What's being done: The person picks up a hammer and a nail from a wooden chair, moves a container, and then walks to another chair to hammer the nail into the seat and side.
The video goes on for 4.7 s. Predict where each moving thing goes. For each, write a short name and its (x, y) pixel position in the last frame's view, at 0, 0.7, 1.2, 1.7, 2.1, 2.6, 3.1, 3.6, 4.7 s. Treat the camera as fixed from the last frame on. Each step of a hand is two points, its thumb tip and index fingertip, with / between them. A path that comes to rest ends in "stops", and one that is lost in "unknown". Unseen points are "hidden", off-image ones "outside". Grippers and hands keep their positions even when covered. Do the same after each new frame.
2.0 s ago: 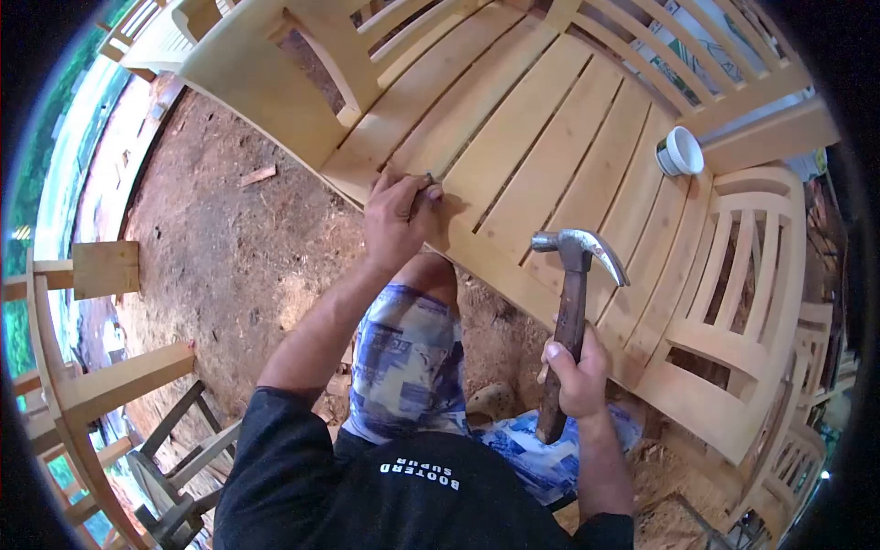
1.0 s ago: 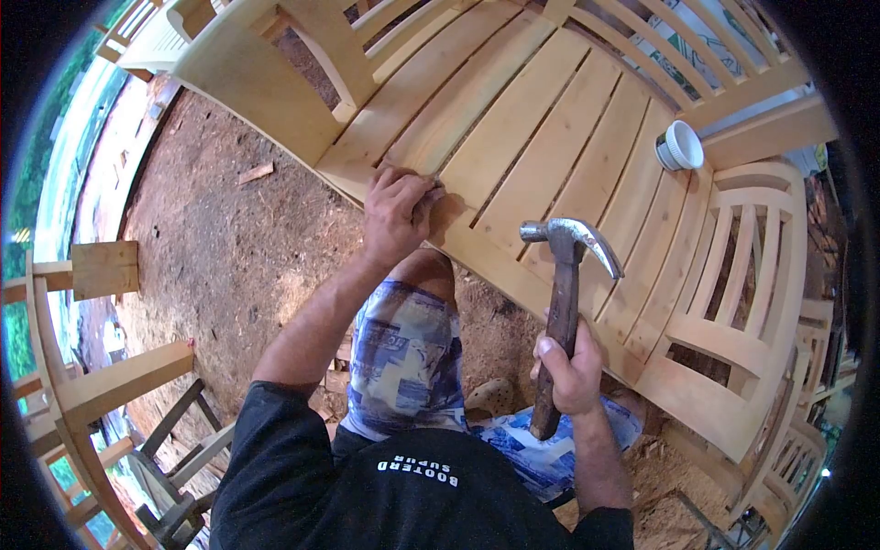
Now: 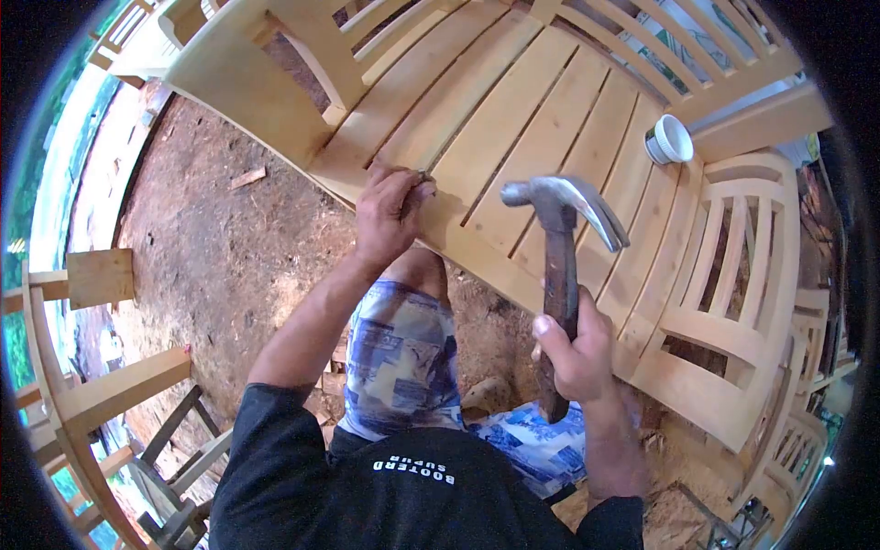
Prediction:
claw hammer with wooden handle: (561, 264) (577, 310) (587, 270) (543, 267) (580, 315) (584, 326) (699, 304) (587, 297) (602, 308)
small metal nail: (425, 177) (452, 194) (458, 203) (454, 201) (477, 199) (482, 208) (487, 216) (482, 206) (513, 239)
left hand: (425, 190)/(423, 180) (446, 210)/(448, 196) (443, 218)/(453, 201) (446, 215)/(454, 198) (475, 217)/(474, 203) (471, 224)/(479, 211) (473, 231)/(483, 214) (481, 226)/(484, 209) (497, 252)/(510, 237)
right hand: (540, 318)/(547, 308) (557, 348)/(559, 339) (555, 349)/(568, 301) (532, 325)/(544, 297) (560, 357)/(564, 341) (565, 366)/(567, 345) (581, 358)/(598, 307) (565, 352)/(577, 326) (576, 369)/(587, 338)

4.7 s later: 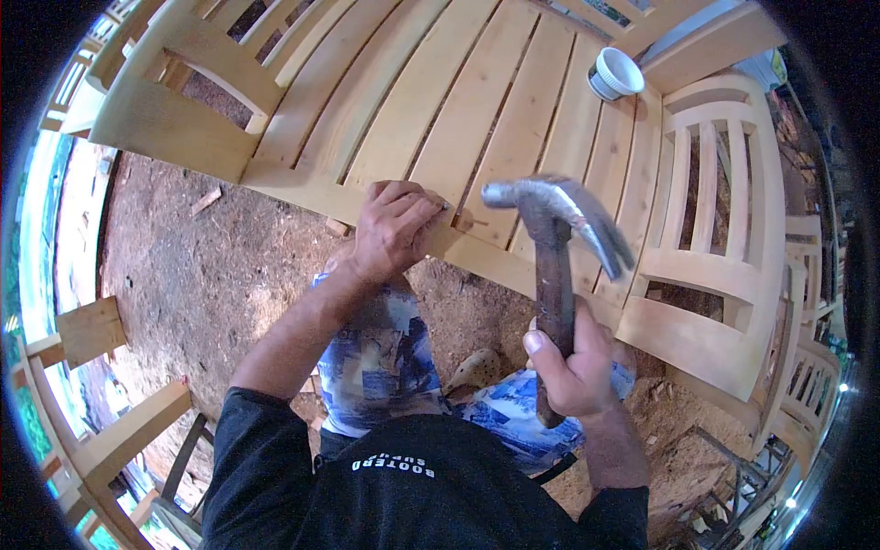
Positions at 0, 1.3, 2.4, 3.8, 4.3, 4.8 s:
claw hammer with wooden handle: (553, 264) (595, 308) (586, 293) (608, 297) (626, 315) (616, 332)
small metal nail: (445, 206) (473, 206) (471, 204) (511, 234) (527, 216) (532, 227)
left hand: (433, 223)/(440, 205) (460, 221)/(468, 203) (472, 218)/(469, 208) (500, 239)/(505, 230) (524, 232)/(522, 223) (523, 240)/(526, 226)
right hand: (532, 338)/(542, 300) (568, 355)/(572, 326) (560, 362)/(577, 325) (573, 363)/(590, 321) (598, 362)/(607, 337) (592, 369)/(597, 347)

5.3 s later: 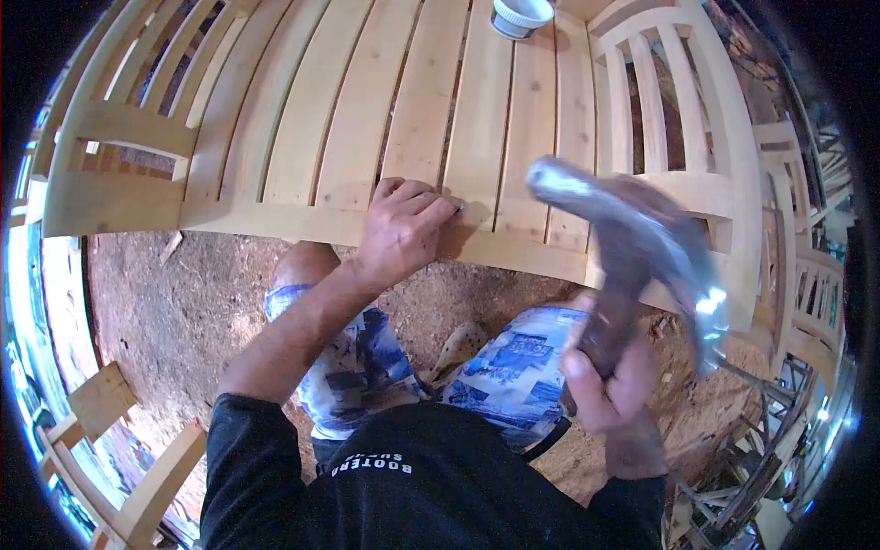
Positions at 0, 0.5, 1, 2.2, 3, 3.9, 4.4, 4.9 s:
claw hammer with wooden handle: (622, 275) (580, 264) (608, 300) (571, 279) (616, 310) (590, 284) (624, 316) (618, 314)
small metal nail: (457, 208) (455, 203) (487, 197) (494, 215) (518, 203) (525, 225) (547, 210) (547, 215)
left hand: (433, 221)/(452, 205) (441, 210)/(446, 201) (479, 211)/(480, 205) (473, 228)/(485, 215) (510, 217)/(511, 207) (517, 227)/(518, 218) (541, 225)/(539, 217) (531, 232)/(540, 221)
right hand: (580, 353)/(592, 306) (552, 338)/(570, 308) (580, 342)/(584, 317) (555, 338)/(572, 320) (587, 351)/(591, 332) (572, 333)/(585, 309) (598, 352)/(599, 342) (593, 350)/(595, 339)

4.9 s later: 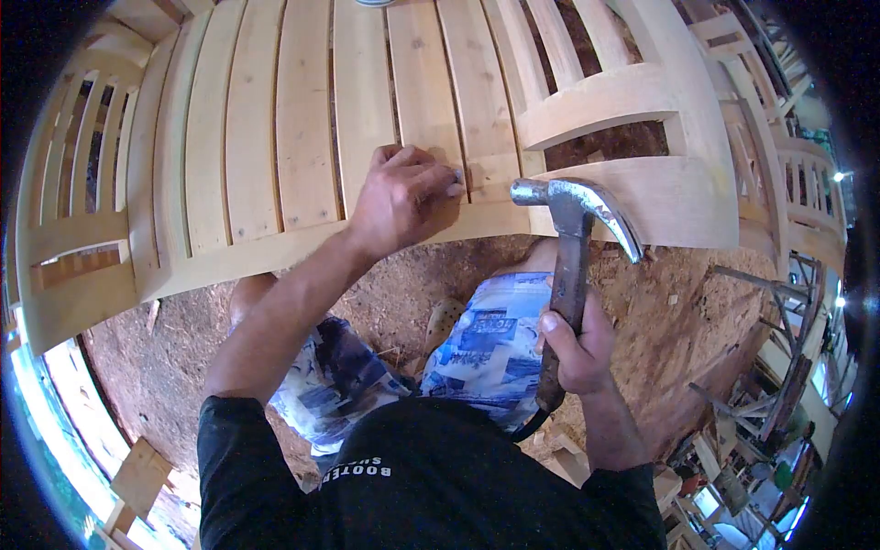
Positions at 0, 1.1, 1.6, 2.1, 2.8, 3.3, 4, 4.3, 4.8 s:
claw hammer with wooden handle: (571, 264) (593, 261) (585, 270) (708, 286) (621, 266) (613, 266) (591, 252) (587, 267) (525, 248)
small metal nail: (458, 175) (485, 160) (490, 170) (498, 186) (518, 164) (523, 168) (531, 186) (495, 159) (431, 34)
left hand: (446, 199)/(450, 184) (483, 183)/(479, 174) (483, 191)/(484, 181) (484, 201)/(489, 184) (514, 189)/(512, 179) (517, 186)/(516, 178) (516, 196)/(525, 184) (492, 171)/(493, 162) (432, 35)/(425, 35)
right hand: (549, 314)/(551, 299) (566, 320)/(572, 292) (560, 325)/(565, 304) (586, 326)/(605, 271) (591, 315)/(594, 288) (585, 316)/(586, 294) (568, 302)/(581, 276) (560, 314)/(567, 291) (506, 292)/(504, 260)

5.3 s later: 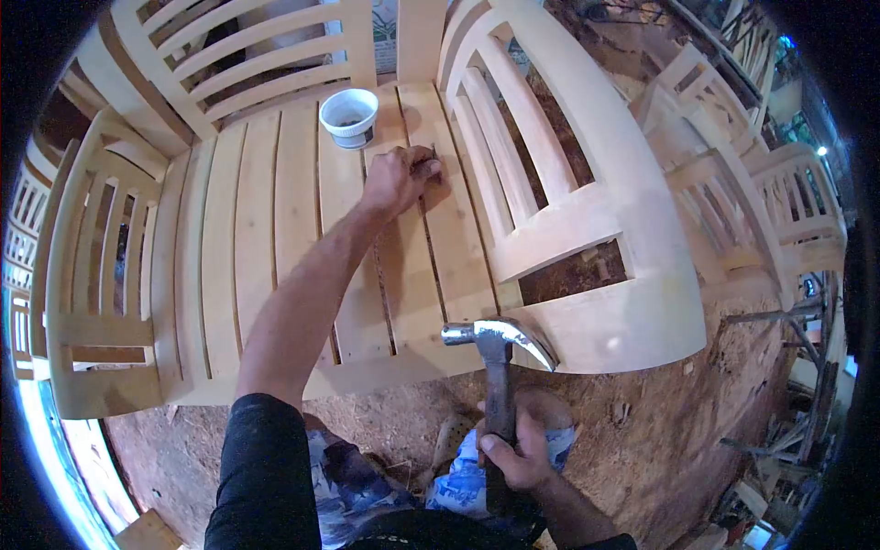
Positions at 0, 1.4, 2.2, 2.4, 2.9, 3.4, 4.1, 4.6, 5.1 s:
claw hammer with wooden handle: (499, 392) (471, 185) (497, 253) (494, 258) (488, 254) (503, 255) (500, 259) (491, 257) (449, 245)
small metal nail: (433, 153) (444, 167) (378, 157) (374, 159) (377, 161) (330, 177) (376, 164) (385, 171) (390, 176)
left hand: (438, 164)/(429, 157) (439, 177)/(437, 169) (384, 168)/(381, 166) (380, 170)/(376, 167) (382, 171)/(380, 169) (324, 179)/(328, 178) (383, 178)/(376, 170) (385, 184)/(382, 178) (383, 190)/(386, 181)
right hand: (483, 440)/(484, 410) (439, 225)/(464, 211) (468, 282)/(482, 279) (472, 282)/(483, 281) (463, 282)/(473, 278) (477, 289)/(483, 275) (476, 290)/(479, 272) (466, 293)/(471, 270) (430, 272)/(443, 264)

